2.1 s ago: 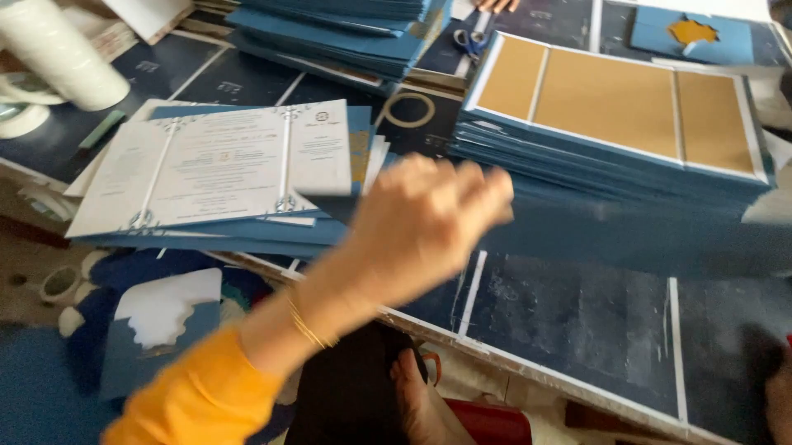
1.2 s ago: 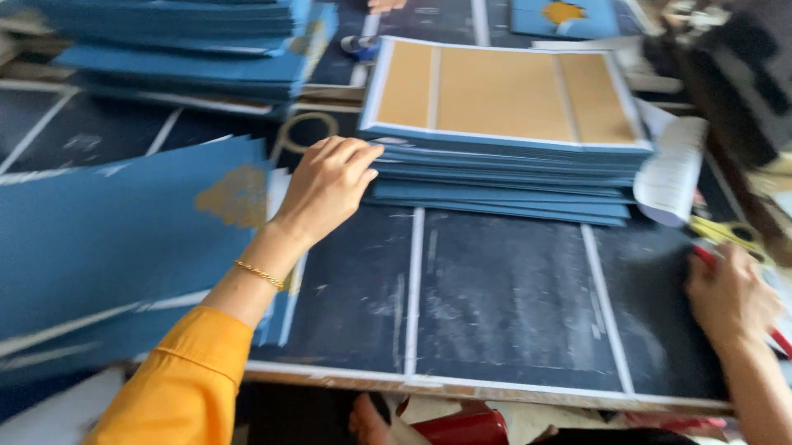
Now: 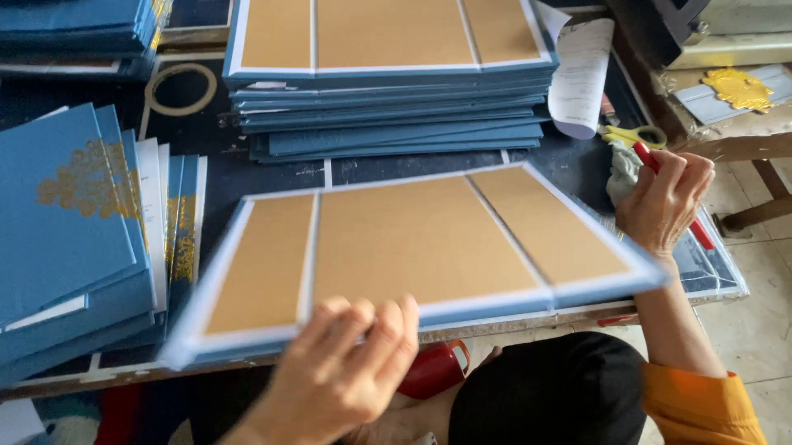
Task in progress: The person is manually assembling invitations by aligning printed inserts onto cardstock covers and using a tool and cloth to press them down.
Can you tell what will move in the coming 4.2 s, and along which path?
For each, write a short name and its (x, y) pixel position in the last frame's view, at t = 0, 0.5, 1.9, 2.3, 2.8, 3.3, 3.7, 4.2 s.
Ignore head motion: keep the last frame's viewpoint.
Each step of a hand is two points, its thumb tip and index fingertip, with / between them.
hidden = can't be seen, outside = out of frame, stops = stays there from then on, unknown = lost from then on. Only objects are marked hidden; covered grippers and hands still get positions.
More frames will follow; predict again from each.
blue cover with brown cardboard lining: (415, 253) (383, 262) (418, 249) (459, 215) (277, 308) outside hidden hidden
red pen-shaped creasing tool: (674, 195) (558, 217) (600, 234) (689, 253) (498, 371) outside outside (465, 224)
left hand: (408, 313)/(411, 300) (348, 318)/(340, 285) (233, 209)/(238, 191) (168, 237)/(165, 223) (83, 252)/(110, 217) outside outside outside
right hand: (649, 167)/(654, 162) (522, 220)/(477, 196) (584, 225)/(601, 236) (653, 196)/(675, 200) unknown

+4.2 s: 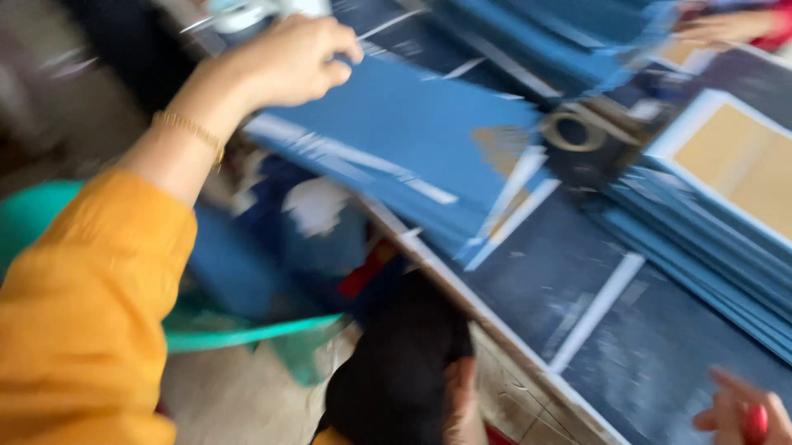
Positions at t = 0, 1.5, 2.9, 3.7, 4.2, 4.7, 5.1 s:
blue cover with brown cardboard lining: (749, 161) (749, 161) outside (699, 426) (700, 402) (687, 401) (687, 401)
red pen-shaped creasing tool: (755, 423) outside outside outside outside outside outside
left hand: (342, 70)/(356, 59) (742, 211)/(732, 227) outside outside outside outside outside/(782, 420)
right hand: (714, 380)/(711, 363) outside outside outside outside outside outside

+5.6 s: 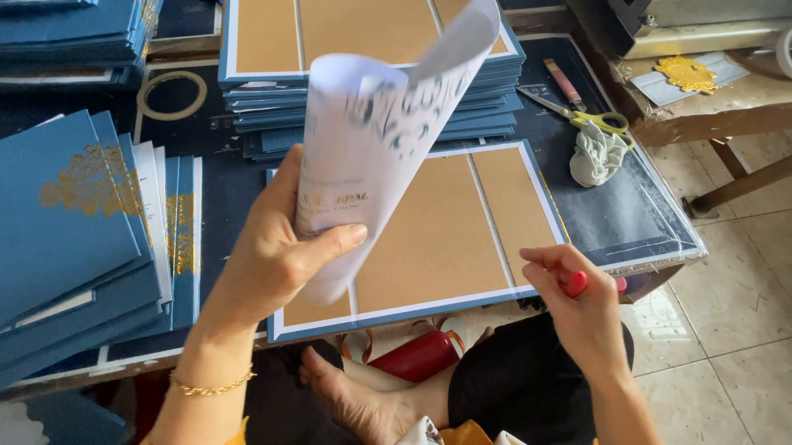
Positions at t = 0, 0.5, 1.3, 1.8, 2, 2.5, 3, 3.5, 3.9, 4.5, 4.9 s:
white printed invitation insert: (371, 161) (426, 193) (573, 241) (413, 196) (420, 212) (412, 216) (392, 228) (395, 222) (427, 215) (433, 217) (437, 217)
red pen-shaped creasing tool: (592, 283) (507, 273) (575, 246) (608, 232) (600, 231) (606, 238) (616, 230) (613, 229) (615, 228) (611, 238) (614, 237)
left hand: (361, 232)/(346, 178) (394, 270)/(397, 190) (414, 244)/(406, 233) (246, 281)/(240, 284) (263, 284)/(260, 287) (269, 295)/(262, 295) (273, 291)/(261, 296) (280, 297)/(275, 251) (272, 238)/(264, 202) (265, 242)/(258, 206) (275, 238)/(267, 205)
right hand: (529, 268)/(523, 258) (459, 268)/(455, 258) (479, 251)/(474, 245) (580, 245)/(589, 255) (575, 243)/(580, 249) (572, 251)/(585, 255) (578, 241)/(589, 235) (577, 242)/(587, 240) (580, 249)/(592, 245) (576, 251)/(585, 250) (580, 247)/(590, 253)

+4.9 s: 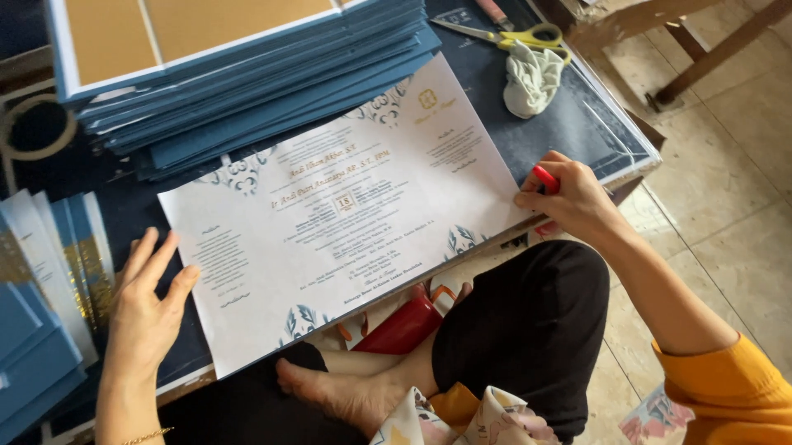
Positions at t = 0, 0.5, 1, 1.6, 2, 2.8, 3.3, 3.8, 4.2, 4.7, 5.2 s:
red pen-shaped creasing tool: (547, 180) (557, 218) (559, 243) (541, 235) (563, 192) (307, 260) (329, 345) (293, 267) (298, 272) (329, 356) (492, 263)
left hand: (193, 271)/(175, 236) (442, 155)/(422, 113) (475, 143)/(451, 94) (208, 211)/(179, 179) (204, 220)/(179, 185) (242, 271)/(196, 240) (244, 272)/(189, 244) (246, 276)/(206, 245) (247, 275)/(205, 245) (248, 275)/(201, 241) (276, 275)/(213, 254)
right hand: (515, 199)/(527, 203) (513, 208)/(508, 194) (514, 226)/(514, 200) (519, 222)/(520, 207) (488, 176)/(530, 135) (279, 226)/(269, 192) (312, 325)/(313, 303) (268, 233)/(267, 211) (270, 238)/(268, 215) (317, 325)/(314, 306) (469, 222)/(471, 207)

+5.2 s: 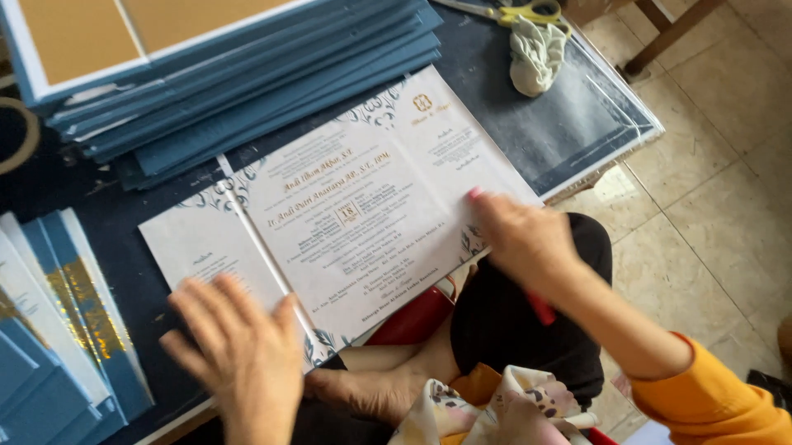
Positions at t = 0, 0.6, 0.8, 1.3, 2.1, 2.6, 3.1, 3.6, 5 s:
red pen-shaped creasing tool: (511, 257) (413, 154) (478, 237) (416, 157) (529, 55) (432, 141) (476, 253) (404, 168) (505, 163)
crumpled pale green cloth: (537, 57) (537, 57) (537, 57) (537, 57) (524, 49) (373, 131) (426, 225) (357, 140) (456, 125)
left hand: (290, 295)/(218, 280) (464, 272)/(414, 223) (460, 271)/(410, 226) (462, 272)/(410, 224) (466, 274)/(410, 221) (352, 263)/(297, 217) (348, 263)/(289, 216) (346, 262)/(292, 219) (346, 263)/(303, 219)
right hand: (485, 216)/(484, 201) (376, 104)/(384, 111) (444, 200)/(437, 180) (376, 105)/(387, 114) (510, 65)/(511, 36) (387, 148)/(381, 145) (443, 262)/(427, 261) (355, 181)/(356, 171) (459, 144)/(456, 127)

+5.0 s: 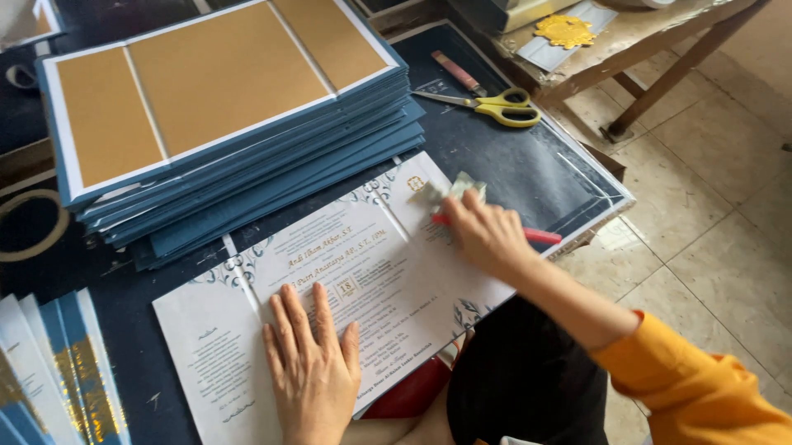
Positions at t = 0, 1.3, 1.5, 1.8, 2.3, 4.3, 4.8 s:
red pen-shaped creasing tool: (497, 229) (564, 300) (520, 223) (472, 172) (487, 187) (391, 210) (414, 313)
crumpled pale green cloth: (452, 195) (516, 260) (460, 207) (422, 156) (429, 181) (350, 189) (362, 283)
left hand: (353, 325)/(315, 285) (361, 324)/(327, 283) (362, 326)/(339, 280) stops
right hand: (455, 212)/(452, 198) (518, 286)/(516, 278) (478, 217)/(473, 219) (429, 168)/(432, 166) (448, 185)/(444, 186) (354, 207)/(350, 196) (385, 311)/(368, 298)

